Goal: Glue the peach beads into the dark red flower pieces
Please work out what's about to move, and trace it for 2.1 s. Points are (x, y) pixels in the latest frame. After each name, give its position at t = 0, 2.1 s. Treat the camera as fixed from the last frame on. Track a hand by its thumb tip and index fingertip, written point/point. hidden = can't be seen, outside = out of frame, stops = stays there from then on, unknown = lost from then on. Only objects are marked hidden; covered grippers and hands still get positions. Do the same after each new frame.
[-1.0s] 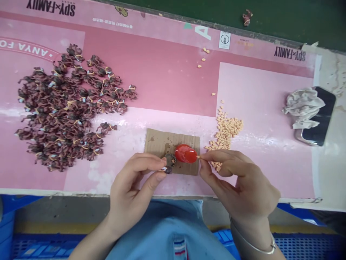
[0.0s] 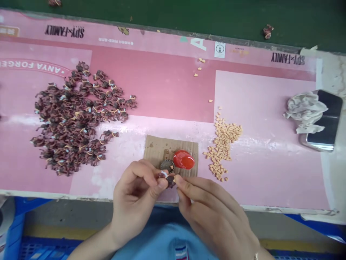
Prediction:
dark red flower piece: (169, 178) (175, 4)
left hand: (170, 178)/(155, 190) (113, 143)/(106, 132)
right hand: (179, 192)/(176, 210) (233, 175)/(231, 176)

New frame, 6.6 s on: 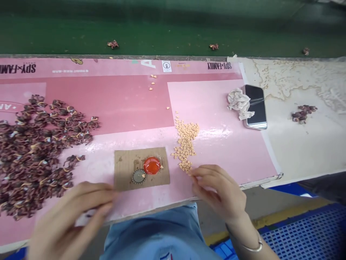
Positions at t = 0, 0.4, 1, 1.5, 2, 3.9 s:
dark red flower piece: hidden hidden hidden (123, 193) (126, 191) (133, 181)
peach bead: hidden hidden (161, 196) (161, 168) (162, 168) (136, 183)
right hand: (191, 178)/(191, 188) (165, 221)/(156, 222) (166, 190)/(174, 209) (165, 171)/(170, 179) (166, 172)/(171, 179) (148, 190)/(140, 208)

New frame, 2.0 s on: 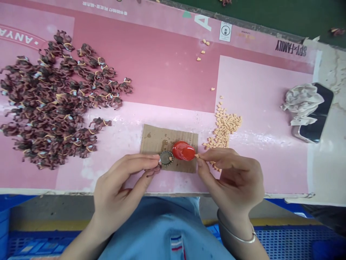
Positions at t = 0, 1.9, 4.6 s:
dark red flower piece: (154, 170) (172, 161) outside
peach bead: (196, 155) (177, 164) hidden
left hand: (148, 168)/(157, 164) (160, 172)/(168, 179) unknown
right hand: (199, 160)/(212, 170) (194, 177)/(183, 194) (231, 152)/(231, 157)

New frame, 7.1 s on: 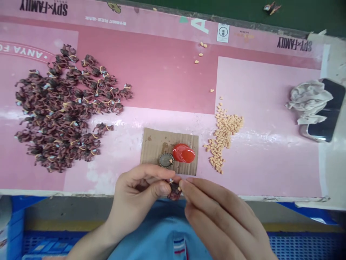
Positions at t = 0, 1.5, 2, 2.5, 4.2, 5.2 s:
dark red flower piece: (174, 189) outside stops
dark red flower piece: hidden hidden hidden hidden (175, 185) outside
peach bead: hidden hidden hidden (219, 165) (178, 184) hidden
right hand: (179, 207)/(175, 215) (241, 169)/(240, 171) (231, 162)/(231, 168) (223, 166)/(236, 181) (187, 189)/(185, 213) (261, 172)/(256, 168)

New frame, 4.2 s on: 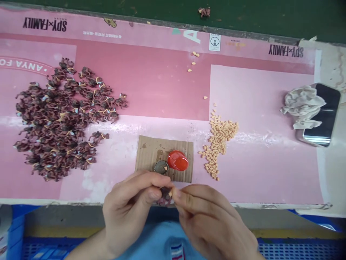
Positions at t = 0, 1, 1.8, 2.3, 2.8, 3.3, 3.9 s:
dark red flower piece: (165, 196) (215, 23) stops
dark red flower piece: hidden hidden hidden (76, 142) (108, 162) (130, 173) (136, 191)
peach bead: hidden hidden hidden hidden hidden (215, 181) (190, 167)
left hand: (162, 184)/(174, 181) (98, 12)/(101, 35) (103, 86)/(99, 85) (99, 150)/(95, 145) (115, 175)/(117, 162) (131, 185)/(134, 181) (127, 202)/(129, 210)
right hand: (179, 198)/(177, 223) (256, 178)/(252, 174) (224, 181)/(218, 176) (226, 182)/(220, 179) (223, 183)/(219, 181) (220, 183)/(216, 185) (198, 164)/(192, 174)

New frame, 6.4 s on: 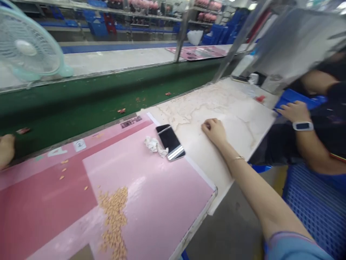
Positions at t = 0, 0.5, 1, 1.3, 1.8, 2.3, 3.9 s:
small bunch of dark red flower pieces: (208, 126) (149, 161) outside outside stops

